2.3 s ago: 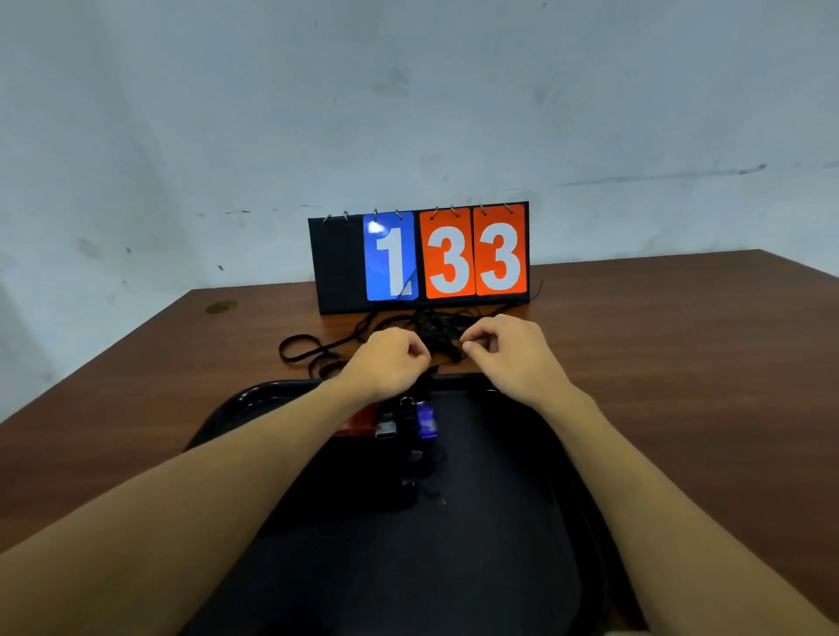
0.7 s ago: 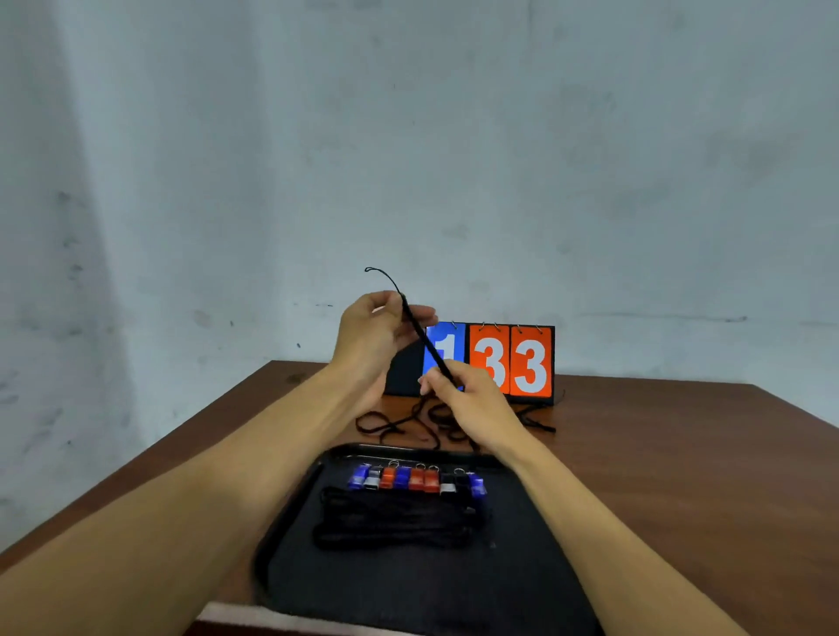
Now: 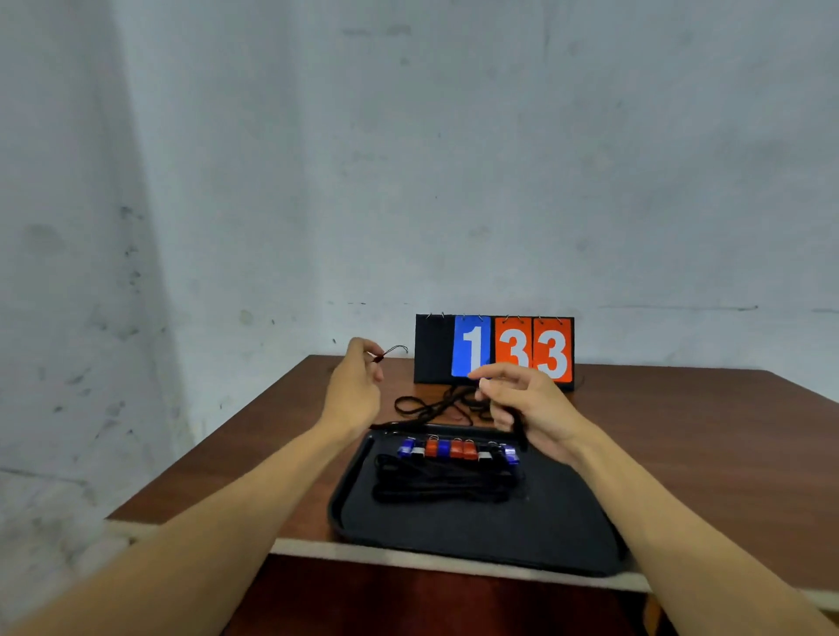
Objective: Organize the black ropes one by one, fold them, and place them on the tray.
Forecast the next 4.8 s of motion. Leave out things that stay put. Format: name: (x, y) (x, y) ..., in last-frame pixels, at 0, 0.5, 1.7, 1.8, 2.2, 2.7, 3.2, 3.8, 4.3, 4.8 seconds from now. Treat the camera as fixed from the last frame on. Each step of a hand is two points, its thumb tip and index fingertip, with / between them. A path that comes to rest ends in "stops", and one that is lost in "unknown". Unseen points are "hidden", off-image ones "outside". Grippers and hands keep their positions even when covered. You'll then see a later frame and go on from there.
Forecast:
black rope: (426, 413) (439, 429) (431, 494) (432, 502) (435, 499) (436, 490) (436, 488) (447, 499) stops
left hand: (367, 370)/(381, 354) (427, 409)/(421, 354) (378, 489)/(380, 482) (375, 506)/(380, 494) (384, 496)/(390, 491) (381, 484)/(387, 475) (381, 480)/(386, 465) (363, 415)/(368, 420) stops
right hand: (478, 385)/(466, 377) (421, 392)/(427, 423) (480, 497)/(475, 494) (482, 511)/(478, 504) (485, 503)/(479, 497) (488, 495)/(483, 486) (490, 468)/(486, 466) (460, 400)/(458, 394) (458, 417)/(463, 412) (449, 382)/(447, 385)

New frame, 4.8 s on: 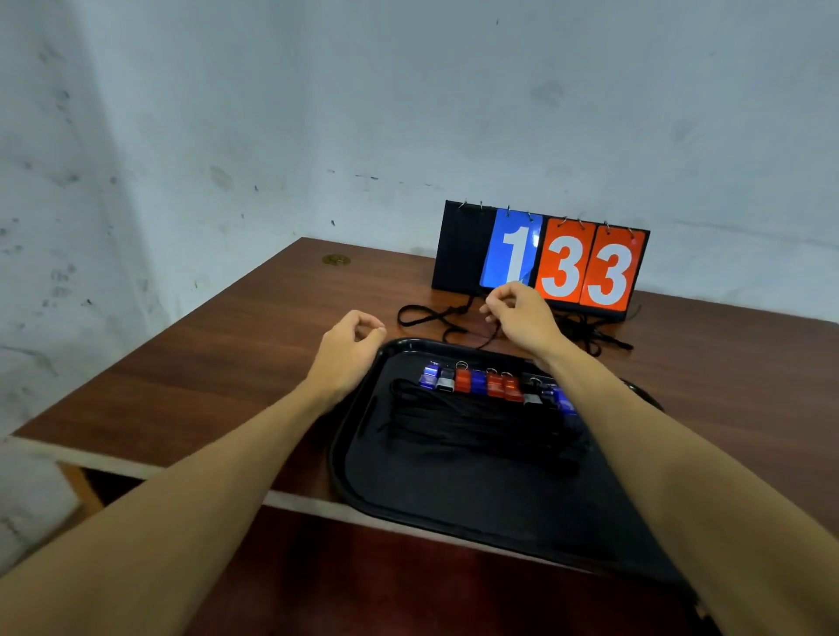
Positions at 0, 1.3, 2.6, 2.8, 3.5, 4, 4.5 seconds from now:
black rope: (452, 319) (556, 342) (707, 410) (720, 411) (580, 346) (534, 404) (553, 370)
left hand: (382, 327)/(385, 329) (578, 286)/(579, 314) (761, 274)/(742, 301) (828, 269)/(800, 327) (502, 185)/(524, 223) (539, 317)/(501, 326) (526, 376)/(537, 332)
right hand: (492, 298)/(488, 300) (593, 311)/(598, 318) (736, 201)/(755, 235) (783, 190)/(797, 219) (626, 333)/(610, 368) (604, 335)/(580, 381) (612, 300)/(623, 342)

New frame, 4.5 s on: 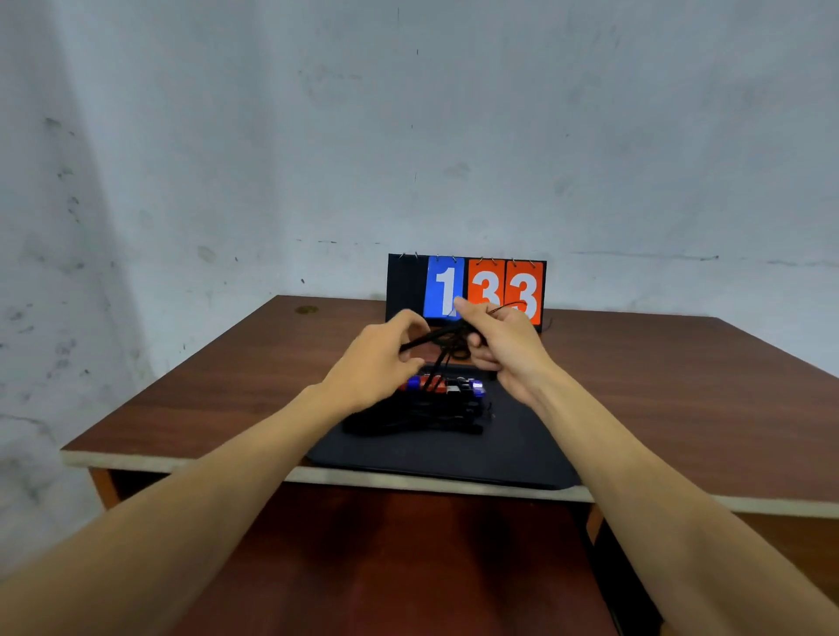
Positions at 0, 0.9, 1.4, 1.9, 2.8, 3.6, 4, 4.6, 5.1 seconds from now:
black rope: (439, 351) (413, 407) (411, 423) (415, 421) (422, 437) (422, 437) hidden hidden hidden
black rope: hidden hidden hidden hidden (479, 341) (487, 329) (504, 304) (519, 264) (435, 307)
left hand: (422, 357)/(426, 328) (361, 386)/(366, 393) (351, 412)/(363, 409) (361, 413)/(367, 398) (450, 342)/(464, 343) (437, 325)/(453, 323) (468, 317)/(463, 295) (519, 283)/(527, 294) (436, 240)/(455, 258)
right hand: (456, 299)/(465, 323) (453, 418)/(458, 417) (458, 427)/(452, 423) (464, 424)/(464, 418) (488, 349)/(493, 350) (504, 308)/(499, 310) (527, 275)/(521, 275) (576, 245)/(565, 245) (458, 315)/(450, 326)

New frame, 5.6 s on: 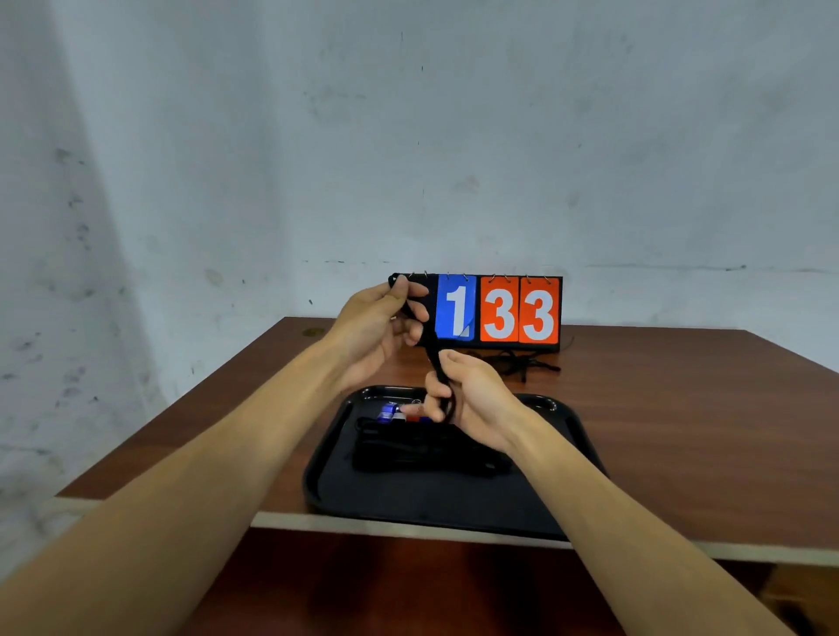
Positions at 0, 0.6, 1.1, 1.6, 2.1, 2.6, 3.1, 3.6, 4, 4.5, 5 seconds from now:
black rope: (434, 354) (422, 432) (427, 459) (419, 469) (419, 467) (420, 464) (424, 481) stops
black rope: hidden (518, 364) (518, 364) (518, 364) (518, 364) (518, 364) (518, 364) (518, 364) (520, 363) (534, 337) (513, 281)
left hand: (407, 278)/(428, 292) (376, 400)/(376, 411) (358, 441)/(382, 443) (360, 464)/(366, 457) (363, 463)/(370, 457) (357, 460)/(366, 453) (412, 395)/(417, 383) (481, 360)/(494, 363) (490, 360)/(503, 363) (477, 348)/(491, 346) (513, 316)/(496, 280)
right hand: (436, 355)/(422, 369) (474, 433)/(477, 449) (485, 476)/(480, 465) (478, 482)/(473, 468) (476, 486)/(469, 461) (491, 468)/(476, 462) (514, 402)/(504, 397) (526, 372)/(529, 369) (519, 375)/(520, 373) (551, 292)/(549, 292) (549, 224)/(541, 227)

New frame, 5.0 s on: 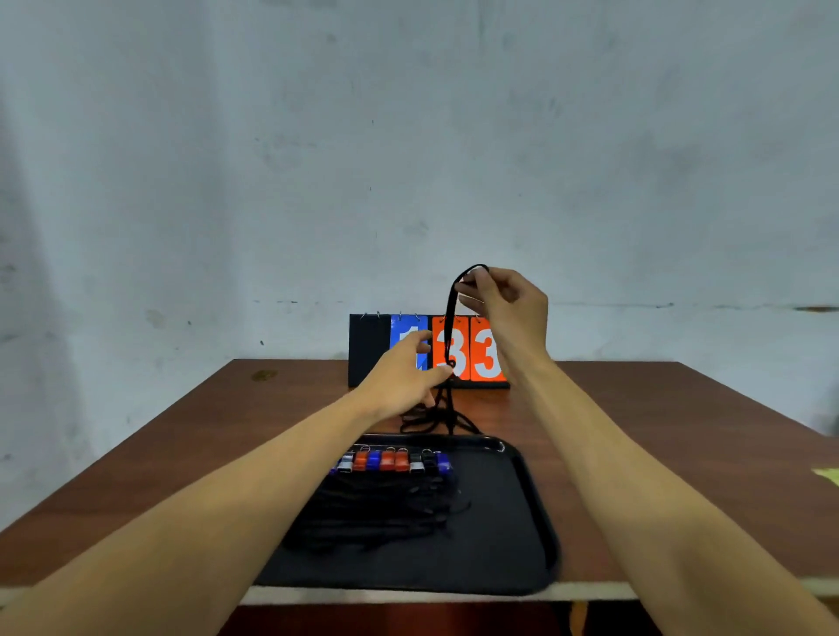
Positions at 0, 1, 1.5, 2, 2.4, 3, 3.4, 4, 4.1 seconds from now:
black rope: (450, 328) (384, 370) (374, 375) (370, 367) (391, 362) (360, 420) (385, 444) (368, 435) (359, 445)
left hand: (450, 362)/(435, 326) (379, 345)/(403, 313) (342, 320)/(379, 290) (306, 372)/(319, 380) (313, 326)/(336, 345) (274, 329)/(282, 346) (363, 415)/(381, 406) (325, 428)/(330, 427) (308, 432)/(317, 431)
right hand: (480, 274)/(473, 276) (460, 316)/(477, 319) (399, 305)/(338, 361) (414, 351)/(403, 383) (417, 368)/(406, 385) (413, 410)/(418, 433) (395, 377)/(392, 431) (404, 426)/(405, 444) (396, 449)/(401, 467)

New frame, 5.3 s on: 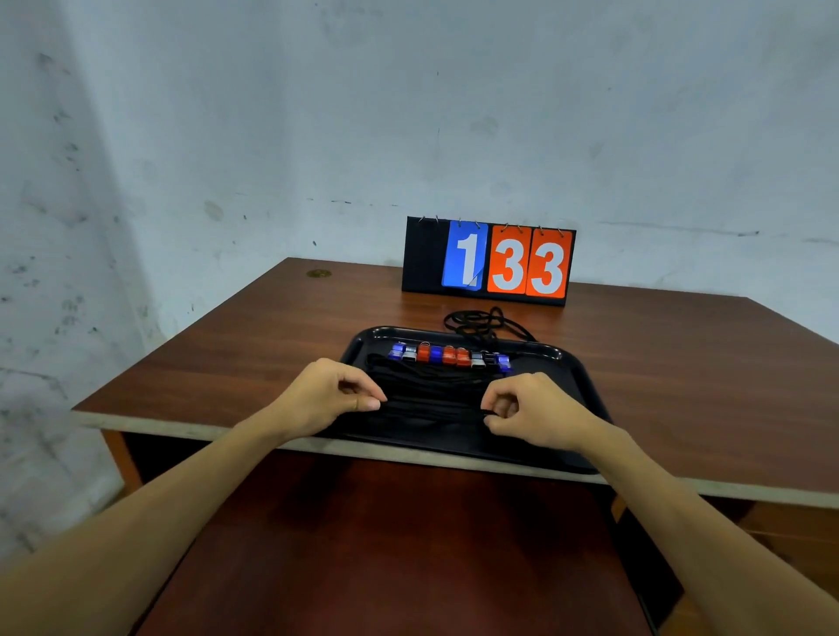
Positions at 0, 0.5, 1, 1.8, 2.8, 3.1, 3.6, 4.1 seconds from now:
black rope: (482, 324) (482, 324) (482, 324) (482, 324) (568, 280) (584, 272) (595, 222) (572, 209)
left hand: (377, 406)/(386, 399) (375, 398)/(384, 391) (402, 367)/(408, 357) (507, 331)/(490, 325) (520, 279)/(519, 283) (533, 266)/(531, 265) (509, 206)/(527, 209) (502, 193)/(496, 226)
right hand: (486, 422)/(485, 418) (493, 409)/(475, 399) (498, 402)/(487, 391) (530, 315)/(522, 308) (523, 311)/(526, 301) (541, 288)/(525, 309) (544, 231)/(539, 238) (559, 146)/(545, 157)

